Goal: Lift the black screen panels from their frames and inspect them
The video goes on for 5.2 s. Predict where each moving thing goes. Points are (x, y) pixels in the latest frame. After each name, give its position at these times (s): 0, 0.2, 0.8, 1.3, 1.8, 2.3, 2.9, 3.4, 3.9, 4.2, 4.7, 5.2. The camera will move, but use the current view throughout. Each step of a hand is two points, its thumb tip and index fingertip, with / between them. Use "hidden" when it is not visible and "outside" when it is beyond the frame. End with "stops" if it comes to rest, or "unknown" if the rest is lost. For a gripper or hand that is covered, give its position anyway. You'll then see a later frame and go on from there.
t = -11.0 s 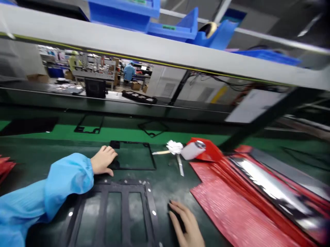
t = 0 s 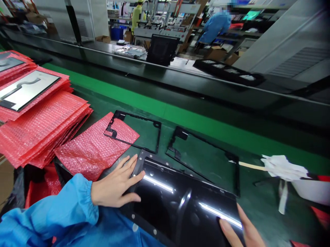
black screen panel: (187, 208) (185, 211) (173, 210) (169, 209) (166, 209) (163, 215) (162, 216) (167, 207) (162, 203) (166, 209) (175, 207) (175, 210)
left hand: (136, 197)/(146, 173) (135, 210)/(147, 174) (140, 187)/(144, 171) (141, 184)/(144, 162) (140, 182)/(146, 165) (139, 188)/(145, 166) (125, 203)/(136, 183) (133, 196)/(139, 175) (128, 215)/(132, 177) (133, 225)/(133, 176) (131, 191)/(136, 176) (132, 187)/(132, 170)

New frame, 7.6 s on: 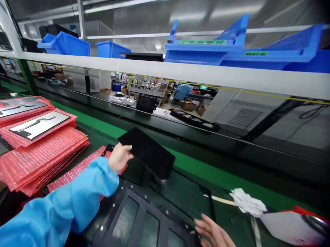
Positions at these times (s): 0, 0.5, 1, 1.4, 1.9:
black screen panel: (147, 153) (132, 138) (122, 128) stops
black plastic bezel frame: (180, 196) (180, 196) (180, 196) (180, 192) (165, 224)

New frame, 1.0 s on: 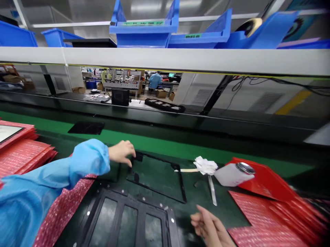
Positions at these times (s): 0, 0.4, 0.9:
black plastic bezel frame: (156, 176) (156, 175) (141, 212)
left hand: (132, 162)/(132, 152) (135, 186)/(135, 174) (99, 220)/(112, 212)
right hand: (203, 211)/(199, 207) (224, 224)/(218, 216) outside

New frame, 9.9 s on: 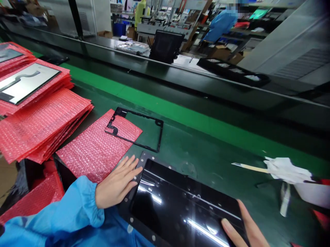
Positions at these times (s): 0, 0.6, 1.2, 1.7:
black screen panel: (187, 209) (190, 212) (183, 221) (174, 213)
left hand: (134, 181)/(143, 167) (134, 186)/(148, 177) (132, 205)/(149, 179) (141, 194)/(148, 171)

